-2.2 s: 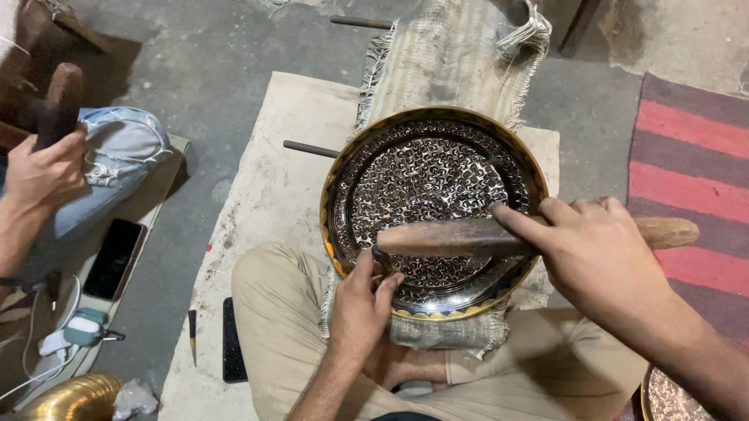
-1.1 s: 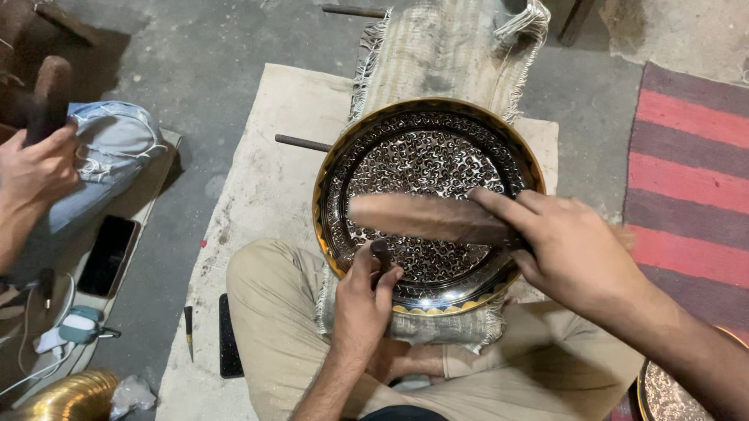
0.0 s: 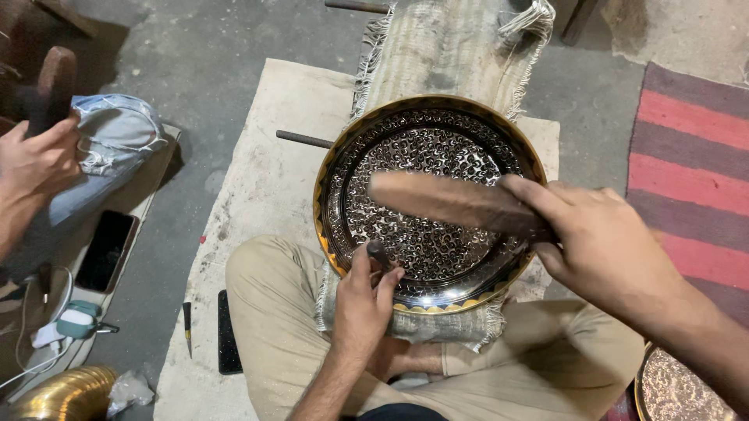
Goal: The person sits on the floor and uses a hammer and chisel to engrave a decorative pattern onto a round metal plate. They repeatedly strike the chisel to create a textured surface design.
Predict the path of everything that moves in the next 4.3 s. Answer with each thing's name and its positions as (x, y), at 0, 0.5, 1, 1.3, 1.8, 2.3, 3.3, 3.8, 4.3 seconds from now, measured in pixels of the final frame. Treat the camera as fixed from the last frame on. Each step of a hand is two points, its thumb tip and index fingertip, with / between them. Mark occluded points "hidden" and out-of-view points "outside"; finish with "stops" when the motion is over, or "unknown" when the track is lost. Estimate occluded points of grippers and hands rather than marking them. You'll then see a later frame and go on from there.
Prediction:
wooden mallet stick: (509, 214) (551, 221) (524, 210) (495, 219) (487, 216) (522, 219) (521, 256) (499, 320) (502, 308)
small metal chisel: (379, 257) (378, 257) (382, 256) (385, 256) (387, 255) (388, 255) (366, 244) (427, 267) (435, 269)
left hand: (396, 271)/(377, 243) (400, 268)/(376, 243) (402, 269)/(382, 245) (402, 271)/(378, 244) (402, 270)/(384, 245) (403, 270)/(384, 241) (390, 258)/(369, 234) (414, 290)/(433, 259) (417, 289)/(438, 258)
right hand: (537, 242)/(504, 173) (553, 231)/(510, 187) (527, 221)/(487, 178) (520, 233)/(470, 180) (510, 245)/(476, 178) (529, 231)/(489, 190) (552, 297)/(543, 233) (496, 367)/(521, 323) (507, 353)/(531, 306)

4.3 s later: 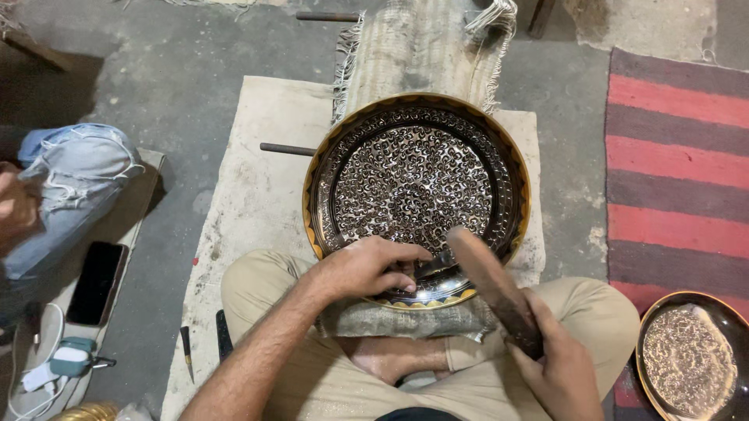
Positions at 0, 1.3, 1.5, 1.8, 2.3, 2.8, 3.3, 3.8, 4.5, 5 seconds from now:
wooden mallet stick: (501, 298) (515, 317) (518, 320) (521, 315) (535, 301) (520, 316) (507, 320) (554, 325) (558, 325) (499, 309)
left hand: (415, 288)/(432, 256) (415, 289)/(433, 261) (416, 285)/(429, 254) (418, 291)/(434, 261) (417, 291)/(435, 263) (417, 292)/(436, 266) (416, 293)/(437, 267) stops
right hand: (510, 342)/(528, 293) (522, 358)/(543, 312) (526, 368)/(546, 317) (517, 360)/(544, 314) (506, 337)/(529, 299) (514, 355)/(543, 306) (517, 365)/(536, 317) (532, 360)/(563, 321) (522, 351)/(555, 314) (509, 355)/(531, 307)

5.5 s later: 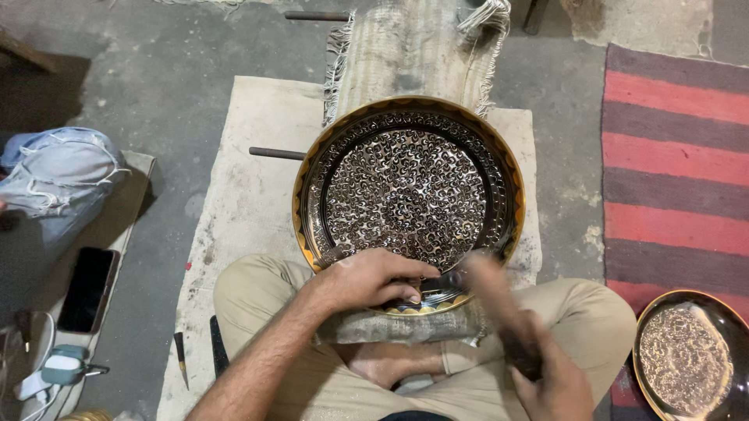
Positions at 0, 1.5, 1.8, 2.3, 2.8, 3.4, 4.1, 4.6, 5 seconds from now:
wooden mallet stick: (509, 320) (510, 321) (513, 305) (502, 313) (556, 326) (598, 329) (490, 242) (474, 197) (492, 220)
small metal chisel: (439, 282) (439, 278) (439, 278) (438, 282) (441, 281) (441, 280) (357, 254) (370, 259) (369, 258)
left hand: (417, 298)/(439, 273) (424, 298)/(438, 270) (422, 298)/(436, 269) (422, 299)/(439, 274) (421, 299)/(438, 273) (423, 295)/(438, 270) (381, 274)/(360, 246) (389, 270)/(369, 246) (386, 270)/(366, 247)
right hand: (511, 368)/(536, 313) (527, 374)/(541, 314) (511, 348)/(536, 304) (516, 359)/(529, 311) (521, 351)/(549, 320) (536, 365)/(556, 316) (483, 289)/(508, 243) (497, 240)/(497, 173) (502, 244)/(460, 186)

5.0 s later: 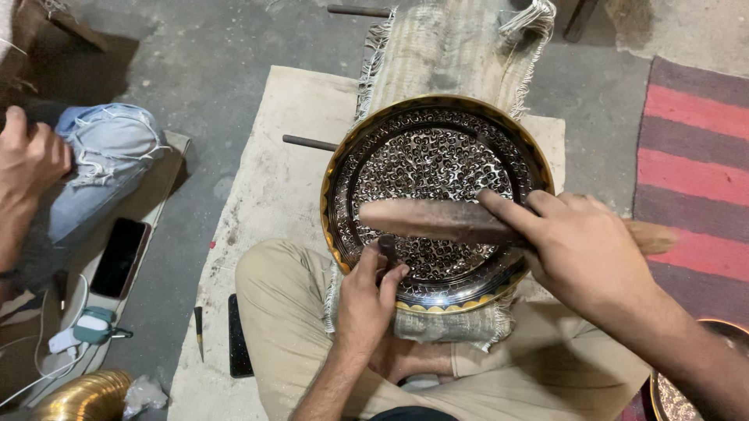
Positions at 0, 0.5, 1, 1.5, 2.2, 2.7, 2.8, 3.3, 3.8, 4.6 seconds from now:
wooden mallet stick: (515, 227) (516, 231) (492, 218) (542, 217) (532, 243) (514, 338) (541, 335) (543, 330) (553, 352) (522, 340)
small metal chisel: (386, 254) (387, 256) (392, 251) (386, 252) (358, 248) (453, 282) stops
left hand: (402, 267)/(384, 243) (403, 266)/(388, 248) (400, 268)/(384, 240) (400, 271)/(381, 244) (388, 258)/(366, 244) (429, 296)/(451, 273) (433, 295)/(451, 269) (433, 296)/(455, 269) stops
right hand: (522, 252)/(484, 191) (532, 242)/(484, 202) (521, 244)/(490, 180) (552, 230)/(514, 180) (546, 271)/(523, 206) (502, 387)/(536, 341) (513, 380)/(555, 343) (519, 366)/(558, 325) (523, 377)/(579, 340) (528, 390)/(553, 342)

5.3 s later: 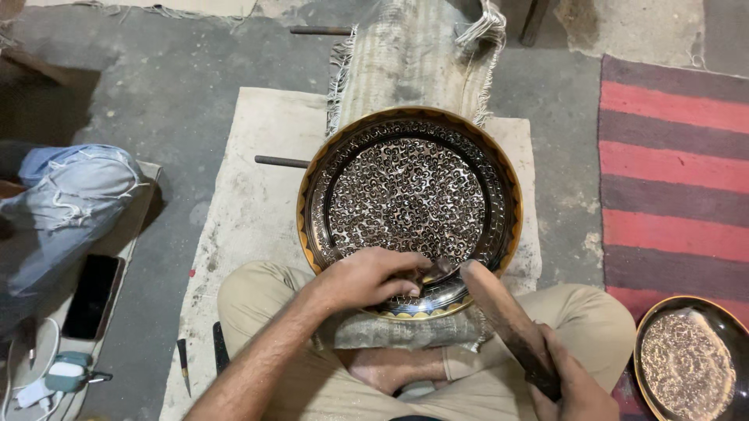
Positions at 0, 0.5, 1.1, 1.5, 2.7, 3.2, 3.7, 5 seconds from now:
wooden mallet stick: (515, 333) (521, 315) (495, 312) (504, 320) (507, 262) (500, 255) (481, 256) (494, 262)
small metal chisel: (433, 272) (432, 279) (431, 279) (432, 279) (384, 240) (406, 259) (392, 254) (408, 251)
left hand: (417, 292)/(429, 265) (412, 300)/(429, 272) (412, 299)/(430, 273) (411, 300)/(430, 274) (395, 270)/(385, 239) (407, 284)/(402, 251) stops
right hand: (534, 380)/(551, 333) (507, 361)/(539, 315) (501, 355)/(519, 303) (495, 357)/(519, 310) (499, 307)/(526, 262) (493, 306)/(515, 247) (509, 297)/(492, 233) (512, 303)/(508, 236)

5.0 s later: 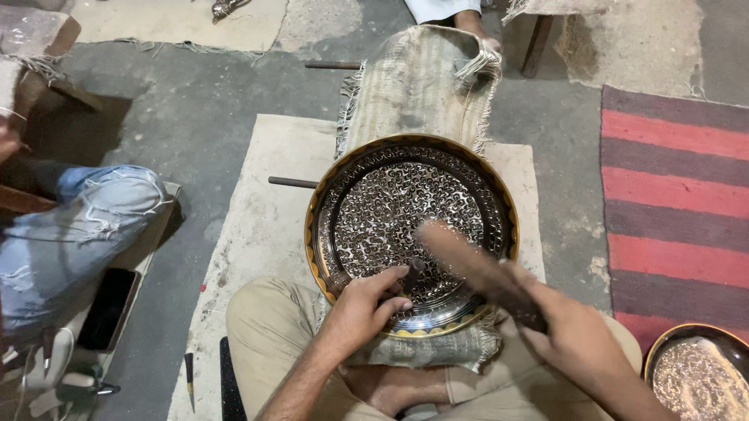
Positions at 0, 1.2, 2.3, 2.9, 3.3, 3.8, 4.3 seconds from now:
wooden mallet stick: (497, 284) (522, 252) (496, 239) (478, 245) (501, 248) (504, 243) (503, 239)
small metal chisel: (412, 271) (381, 281) (382, 278) (385, 279) (388, 280) (384, 281) (411, 275)
left hand: (409, 302)/(406, 270) (400, 297)/(379, 268) (401, 297)/(379, 272) (401, 297)/(383, 268) (400, 297)/(383, 266) (400, 295)/(381, 275) (411, 309)/(410, 267)
right hand: (516, 326)/(511, 258) (526, 262)/(488, 223) (517, 251)/(470, 214) (507, 261)/(467, 209) (525, 261)/(481, 217) (530, 250)/(478, 212) (507, 283)/(524, 243)

